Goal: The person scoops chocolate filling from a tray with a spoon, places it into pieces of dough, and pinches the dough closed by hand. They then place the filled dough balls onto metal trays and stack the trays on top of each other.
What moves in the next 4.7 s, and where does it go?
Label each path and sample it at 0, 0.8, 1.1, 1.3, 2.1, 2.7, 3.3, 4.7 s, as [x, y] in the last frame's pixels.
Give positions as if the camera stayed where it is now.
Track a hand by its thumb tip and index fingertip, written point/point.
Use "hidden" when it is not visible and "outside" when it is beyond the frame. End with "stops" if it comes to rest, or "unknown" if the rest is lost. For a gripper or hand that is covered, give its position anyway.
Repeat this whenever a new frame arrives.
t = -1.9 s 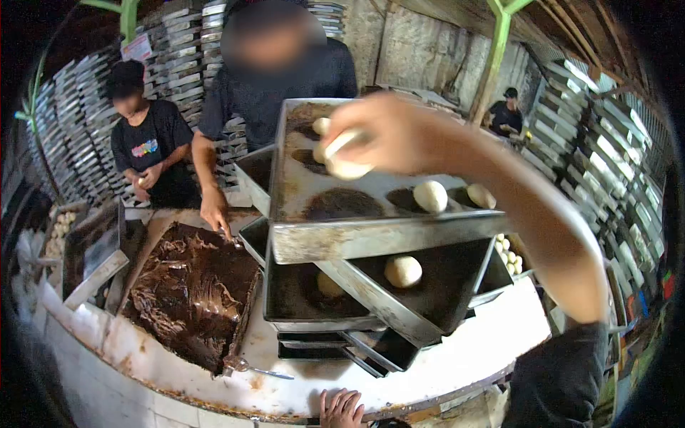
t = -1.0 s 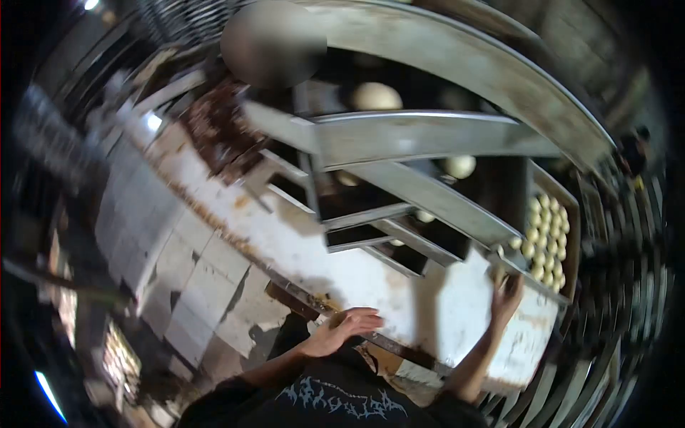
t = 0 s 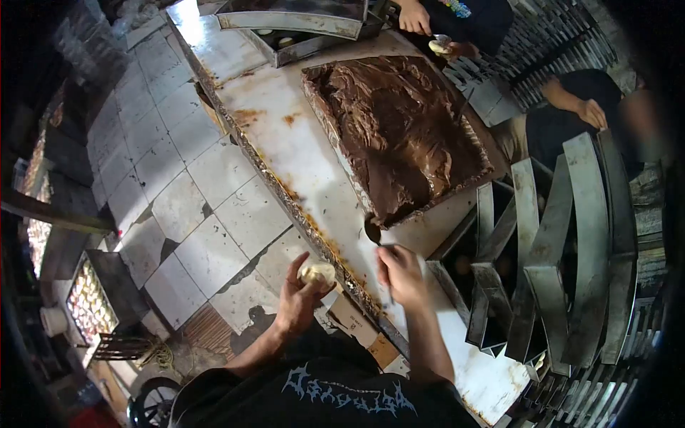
metal spoon: [377, 240] [391, 248] [403, 235] [402, 243] stops
dough ball: [318, 275] [364, 239] [352, 261] [387, 303] [479, 398] [487, 398] [489, 401] hidden
left hand: [317, 274]/[312, 254] [355, 242]/[377, 223] [341, 271]/[362, 245] [386, 317]/[400, 277] [484, 407]/[489, 394] [491, 408]/[497, 401] [491, 409]/[502, 402] [460, 377]/[470, 360]
right hand: [380, 247]/[375, 252] [404, 256]/[404, 249] [411, 251]/[413, 241] [431, 284]/[430, 276] [486, 410]/[494, 405] [490, 405]/[498, 403] [491, 409]/[499, 407] [460, 385]/[467, 380]

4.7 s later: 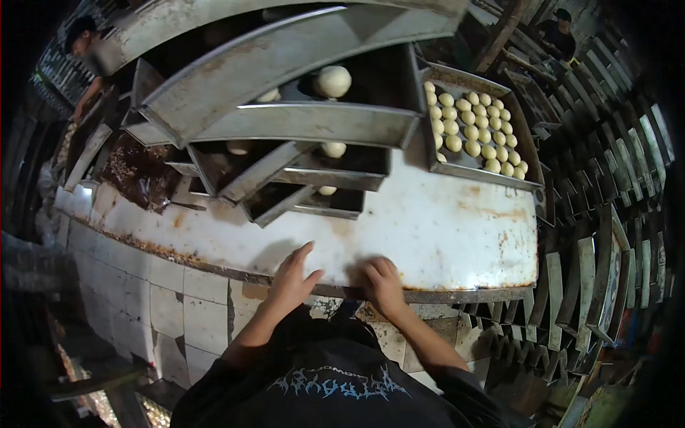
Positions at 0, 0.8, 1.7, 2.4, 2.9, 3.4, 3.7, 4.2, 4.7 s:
metal spoon: [184, 204] [184, 204] [184, 204] [184, 204] [184, 204] [149, 189] [148, 199] [176, 201] [180, 211]
dough ball: hidden [461, 133] outside stops
dough ball: hidden hidden hidden [334, 259] [171, 292] [144, 241] [128, 231] [128, 230] [202, 250]
left hand: [320, 270]/[311, 242] [253, 255]/[248, 241] [254, 251]/[249, 239] [300, 258]/[326, 252] [166, 294]/[171, 275] [139, 254]/[144, 227] [123, 232]/[130, 221] [115, 233]/[130, 217] [197, 241]/[205, 225]
right hand: [367, 277]/[364, 265] [429, 105]/[392, 19] outside [350, 264]/[353, 254] [159, 236]/[157, 217] [141, 193]/[143, 191] [137, 204]/[138, 198] [173, 211]/[168, 199] [200, 265]/[191, 254]

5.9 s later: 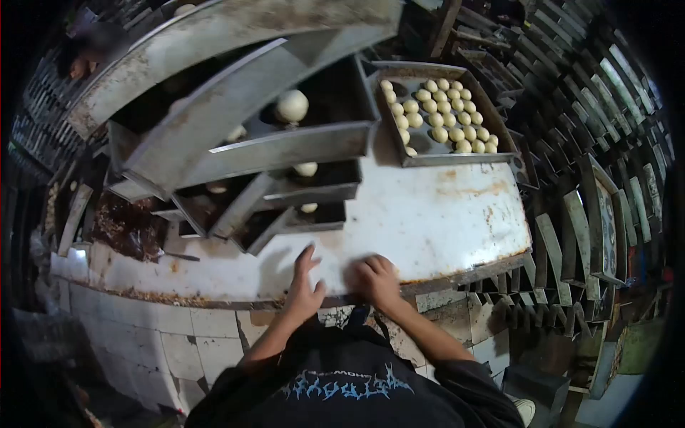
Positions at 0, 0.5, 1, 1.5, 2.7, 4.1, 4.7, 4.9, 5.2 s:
metal spoon: [177, 255] [177, 255] [177, 255] [177, 255] [177, 255] [150, 266] [176, 245] stops
dough ball: hidden hidden hidden hidden [335, 302] [114, 274] [146, 298] [168, 296] [286, 301]
left hand: [326, 279]/[312, 245] [273, 279]/[265, 263] [281, 274]/[267, 262] [278, 276]/[266, 263] [277, 311]/[295, 299] [109, 279]/[110, 267] [139, 304]/[148, 274] [168, 297]/[174, 277] [284, 305]/[288, 286]
right hand: [367, 265]/[364, 259] [368, 271]/[369, 261] outside outside [331, 294]/[328, 287] [143, 270]/[138, 268] [138, 282]/[142, 281] [166, 301]/[160, 292] [297, 306]/[292, 291]

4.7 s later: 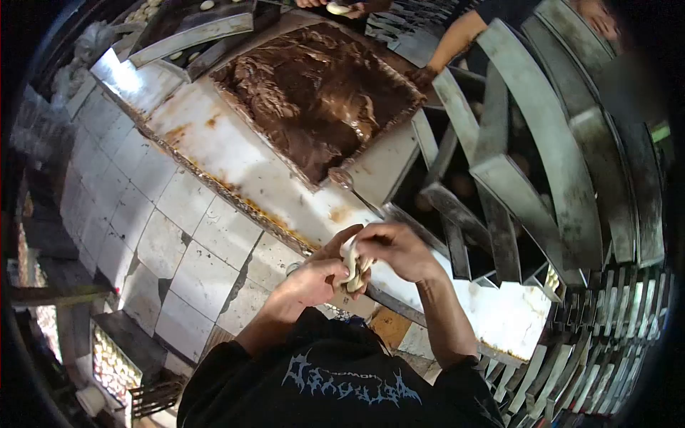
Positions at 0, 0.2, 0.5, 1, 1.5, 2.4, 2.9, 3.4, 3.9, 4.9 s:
metal spoon: [353, 190] [353, 190] [353, 190] [353, 190] [353, 190] [353, 190] [353, 190] hidden hidden [324, 167]
dough ball: [354, 263] [390, 279] [486, 335] [496, 315] hidden hidden hidden hidden hidden hidden
dough ball: hidden hidden hidden hidden hidden hidden hidden [545, 252] [402, 312] [271, 196]
left hand: [344, 267]/[362, 228] [380, 276]/[387, 252] [486, 337]/[492, 325] [493, 322]/[501, 309] [417, 298]/[424, 284] [418, 288]/[418, 273] [413, 284]/[421, 271] [412, 283]/[415, 273] [412, 322]/[416, 310] [253, 196]/[272, 187]
right hand: [363, 239]/[357, 236] [405, 292]/[403, 277] [488, 340]/[494, 330] [500, 332]/[503, 329] [496, 305]/[500, 304] [654, 211]/[652, 187] [649, 282]/[661, 270] [542, 249]/[541, 250] [420, 324]/[421, 316] [319, 177]/[320, 164]

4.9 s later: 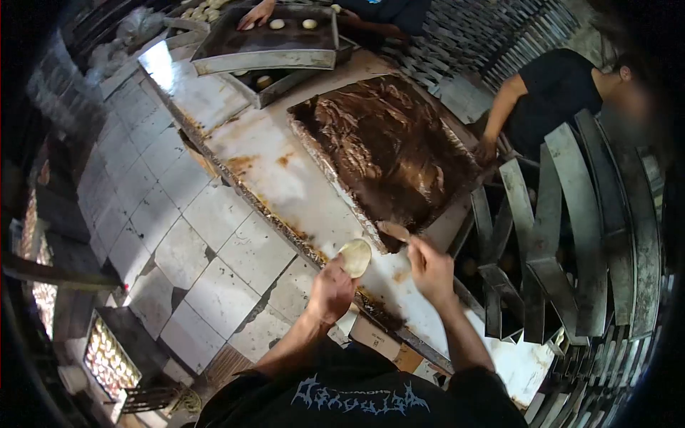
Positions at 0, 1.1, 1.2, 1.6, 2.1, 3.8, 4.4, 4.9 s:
metal spoon: [399, 233] [412, 254] [412, 254] [412, 254] [412, 254] [412, 254] [412, 254] [396, 219]
dough ball: [354, 258] [496, 374] [503, 381] [515, 365] hidden hidden hidden hidden
dough ball: hidden hidden hidden hidden hidden [553, 302] [432, 358] [400, 304]
left hand: [338, 255]/[355, 247] [495, 374]/[499, 365] [505, 381]/[507, 374] [514, 367]/[518, 357] [491, 360]/[493, 347] [481, 355]/[486, 347] [431, 366]/[434, 348] [397, 320]/[402, 290]
right hand: [407, 250]/[408, 238] [495, 384]/[499, 376] [508, 385]/[510, 379] [514, 384]/[521, 378] [513, 357]/[513, 357] [550, 300]/[552, 299] [435, 312]/[445, 298] [408, 233]/[412, 232]

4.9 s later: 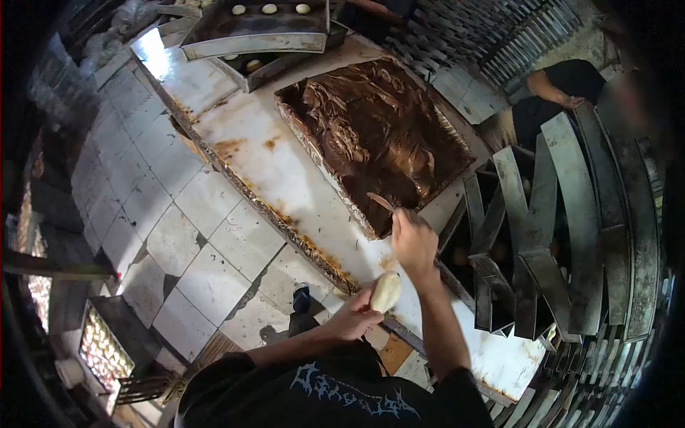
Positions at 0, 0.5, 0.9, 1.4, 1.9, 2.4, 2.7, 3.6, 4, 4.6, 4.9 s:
metal spoon: [384, 204] [385, 238] [400, 243] [402, 253] [402, 253] [402, 253] [402, 253] [402, 253] [402, 253] [402, 253] [395, 234]
dough ball: [385, 292] [366, 219] [376, 276] [473, 353] [499, 355] hidden hidden hidden hidden hidden hidden
dough ball: hidden hidden hidden hidden hidden hidden hidden hidden [560, 315] [452, 377] [374, 319]
left hand: [382, 309]/[388, 278] [336, 211]/[361, 204] [377, 278]/[378, 236] [470, 353]/[478, 340] [496, 359]/[504, 354] [454, 335]/[461, 329] [446, 332]/[451, 323] [447, 330]/[452, 320] [458, 342]/[459, 336] [441, 375]/[446, 362] [378, 327]/[377, 302]
right hand: [395, 219]/[399, 218] [396, 250]/[397, 247] [416, 258]/[411, 257] [476, 358]/[484, 351] [497, 374]/[504, 367] [498, 356]/[502, 356] [475, 371]/[481, 368] [631, 312]/[626, 311] [560, 314]/[559, 317] [456, 357]/[455, 345] [404, 256]/[411, 247]

